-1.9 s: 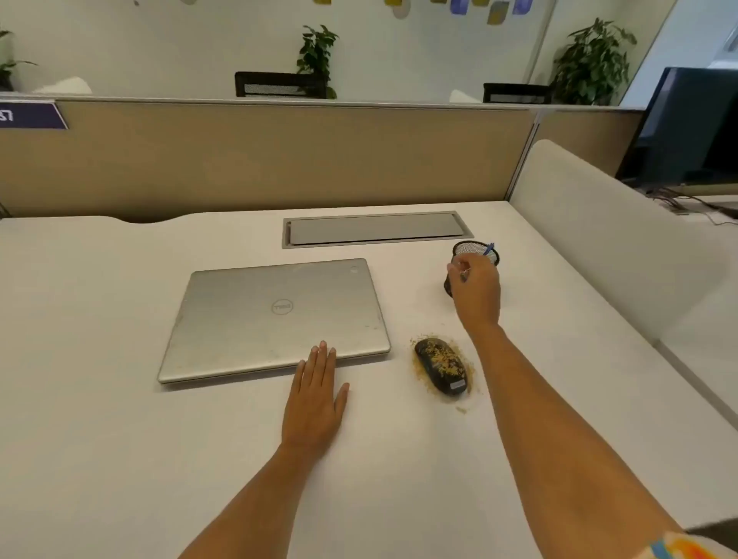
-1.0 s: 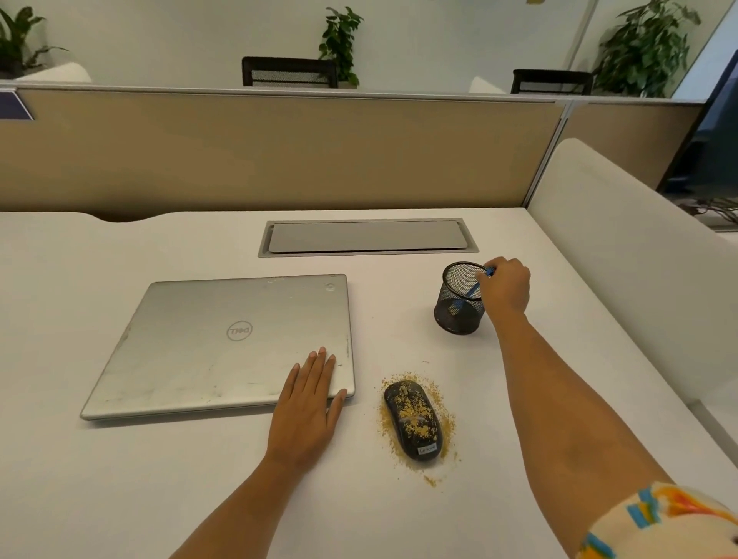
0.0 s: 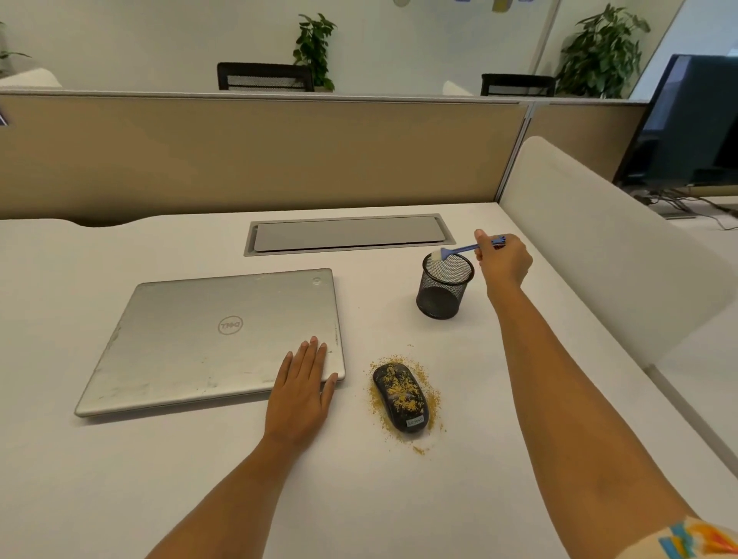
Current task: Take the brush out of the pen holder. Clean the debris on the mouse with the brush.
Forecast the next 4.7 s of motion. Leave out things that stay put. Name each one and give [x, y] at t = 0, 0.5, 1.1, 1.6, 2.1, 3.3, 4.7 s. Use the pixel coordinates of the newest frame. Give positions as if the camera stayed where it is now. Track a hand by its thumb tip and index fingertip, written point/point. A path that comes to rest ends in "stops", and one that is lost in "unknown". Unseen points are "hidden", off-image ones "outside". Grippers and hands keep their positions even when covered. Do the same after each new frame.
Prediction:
small blue brush: [467, 248] [489, 265] [509, 294] [510, 308] [516, 382] hidden hidden
black computer mouse with crumbs: [400, 396] [400, 396] [402, 396] [406, 393] [420, 409] outside outside
left hand: [333, 372]/[322, 344] [405, 417]/[381, 347] [423, 440]/[391, 355] [428, 438]/[397, 349] [437, 466]/[410, 348] outside outside
right hand: [482, 228]/[488, 241] [492, 249]/[496, 258] [508, 275]/[500, 282] [496, 292]/[501, 296] [499, 326]/[497, 324] outside outside

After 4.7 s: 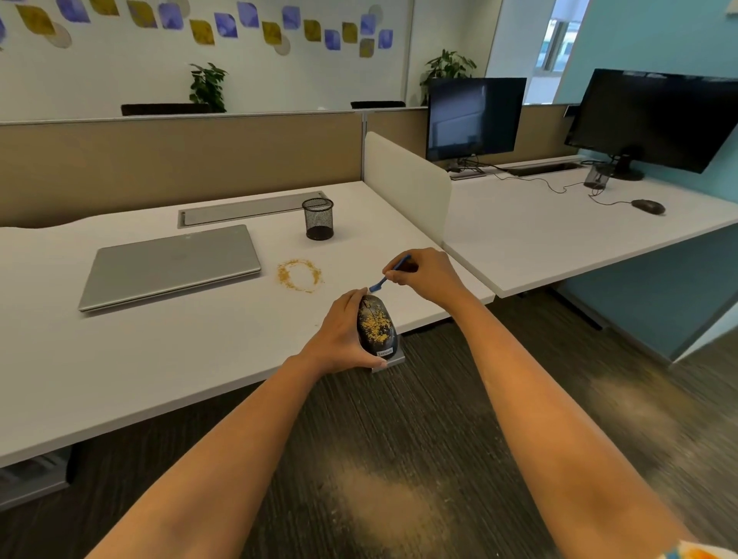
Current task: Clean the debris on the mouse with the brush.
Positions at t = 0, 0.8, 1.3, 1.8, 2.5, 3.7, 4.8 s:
small blue brush: [387, 277] [376, 270] [365, 276] [378, 277] [385, 291] [381, 286] [377, 280]
black computer mouse with crumbs: [376, 326] [366, 322] [364, 321] [365, 322] [359, 318] [353, 311] [361, 315]
left hand: [390, 359]/[367, 288] [379, 353]/[357, 279] [377, 353]/[352, 276] [376, 355]/[358, 287] [371, 350]/[350, 285] [368, 341]/[343, 278] [375, 347]/[353, 284]
right hand: [388, 272]/[386, 269] [377, 266]/[377, 264] [365, 275]/[364, 271] [380, 275]/[377, 272] [387, 287]/[384, 283] [384, 282]/[379, 278] [378, 279]/[375, 275]

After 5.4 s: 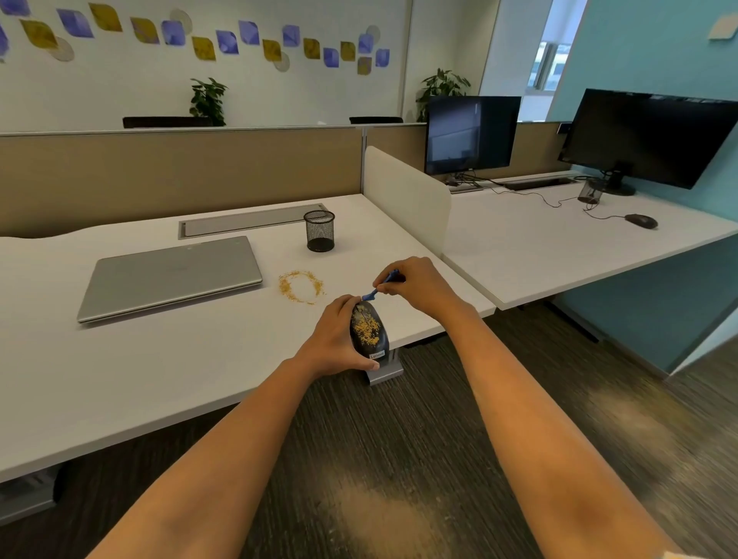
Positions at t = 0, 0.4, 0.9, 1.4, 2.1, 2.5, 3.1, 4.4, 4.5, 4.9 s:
small blue brush: [377, 288] [372, 286] [367, 289] [368, 292] [371, 283] [372, 286] [378, 295] [371, 317] [373, 321] [369, 333]
left hand: [381, 362]/[360, 296] [383, 363]/[357, 287] [381, 361]/[354, 280] [376, 360]/[351, 284] [370, 364]/[353, 296] [369, 363]/[351, 294] [372, 363]/[353, 294] [378, 360]/[357, 276] stops
right hand: [381, 287]/[377, 284] [375, 284]/[373, 280] [364, 292]/[361, 291] [369, 293]/[365, 291] [372, 281]/[369, 279] [374, 284]/[370, 281] [380, 294]/[375, 292] [367, 321]/[355, 318] [368, 327]/[355, 323] [371, 334]/[363, 329]

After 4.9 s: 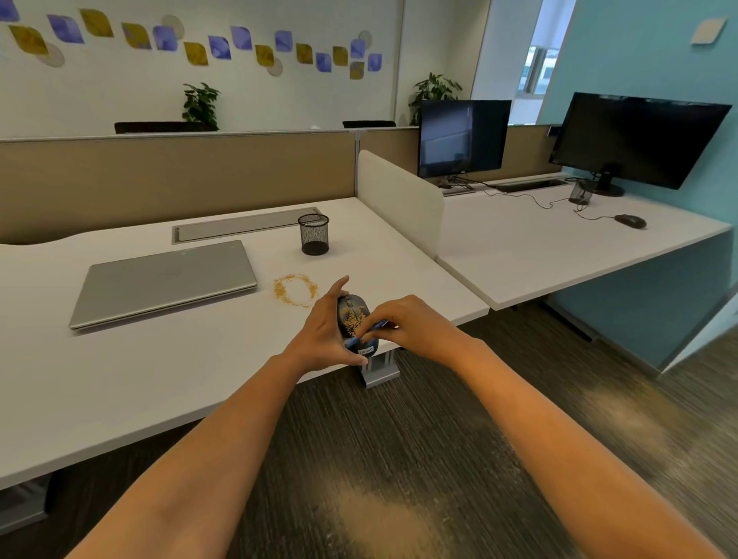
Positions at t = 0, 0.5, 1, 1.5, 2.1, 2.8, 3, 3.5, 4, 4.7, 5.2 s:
small blue brush: [364, 334] [373, 336] [383, 316] [370, 295] [380, 301] [352, 309] [353, 322] [378, 320] [373, 330] [367, 292] [377, 288]
left hand: [369, 357]/[347, 278] [368, 358]/[350, 282] [368, 358]/[346, 282] [373, 362]/[351, 281] [367, 360]/[343, 286] [364, 360]/[341, 280] [360, 362]/[339, 284] [357, 357]/[336, 284] [360, 356]/[339, 285] [370, 362]/[353, 294] [371, 361]/[354, 296]
right hand: [366, 335]/[358, 331] [369, 331]/[369, 328] [382, 312]/[379, 309] [372, 293]/[367, 291] [382, 299]/[376, 296] [350, 313]/[341, 310] [357, 324]/[347, 321] [382, 320]/[374, 315] [373, 324]/[372, 323] [370, 288]/[368, 285] [379, 285]/[374, 283]

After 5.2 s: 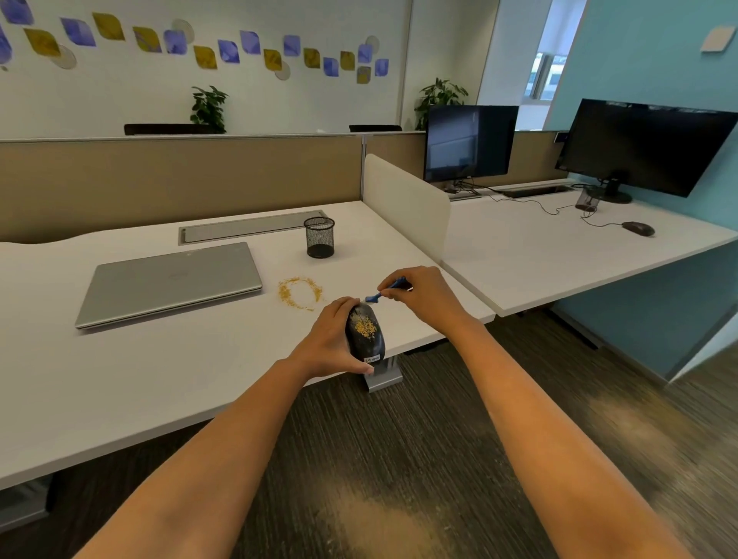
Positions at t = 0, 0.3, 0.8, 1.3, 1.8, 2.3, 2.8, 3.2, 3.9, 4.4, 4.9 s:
small blue brush: [383, 293] [385, 310] [389, 313] [393, 315] [405, 310] [397, 317] [417, 324] [441, 331] [435, 318] [430, 313] [418, 334]
black computer mouse with crumbs: [364, 332] [354, 327] [356, 324] [358, 326] [360, 332] [374, 343] [390, 352] [396, 357] [403, 355] [401, 352] [392, 344]
left hand: [376, 367]/[359, 300] [366, 359]/[347, 294] [368, 355]/[347, 291] [371, 358]/[351, 292] [370, 365]/[353, 297] [385, 377]/[366, 308] [403, 388]/[386, 318] [408, 395]/[392, 321] [416, 392]/[399, 318] [412, 389]/[397, 315] [404, 379]/[385, 309]
right hand: [385, 290]/[381, 288] [384, 307]/[380, 305] [388, 304]/[389, 304] [394, 307]/[393, 305] [404, 302]/[403, 300] [401, 313]/[395, 311] [418, 323]/[411, 317] [444, 330]/[436, 325] [437, 316]/[431, 312] [431, 312]/[425, 308] [424, 333]/[415, 331]

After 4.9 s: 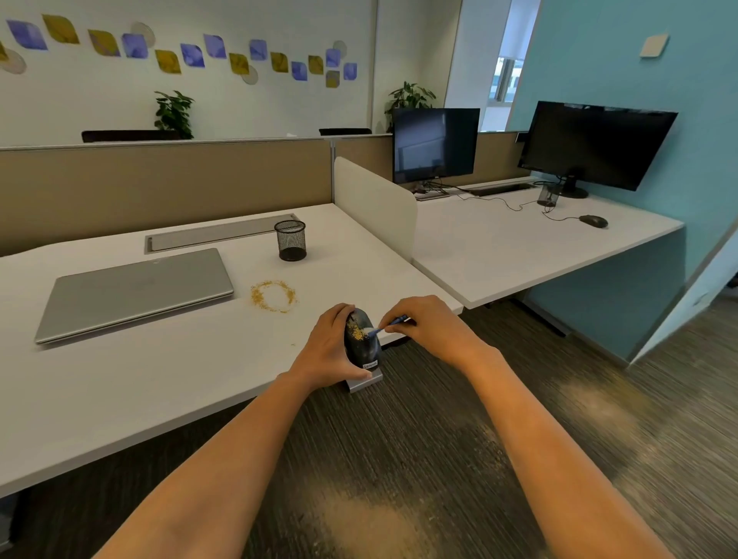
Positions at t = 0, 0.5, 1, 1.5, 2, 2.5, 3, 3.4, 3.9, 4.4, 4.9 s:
small blue brush: [384, 326] [377, 320] [373, 311] [382, 306] [372, 295] [372, 294] [377, 296] [364, 291] [362, 300] [362, 307] [375, 300]
left hand: [373, 371]/[353, 305] [371, 371]/[352, 304] [371, 371]/[352, 306] [365, 370]/[350, 304] [368, 373]/[350, 304] [369, 373]/[349, 302] [371, 373]/[350, 296] stops
right hand: [389, 325]/[381, 324] [377, 322]/[372, 319] [377, 312]/[369, 309] [384, 301]/[381, 302] [373, 286]/[372, 296] [374, 286]/[373, 293] [376, 289]/[378, 295] [363, 284]/[362, 289] [360, 292]/[360, 296] [359, 300]/[361, 305] [375, 292]/[374, 299]

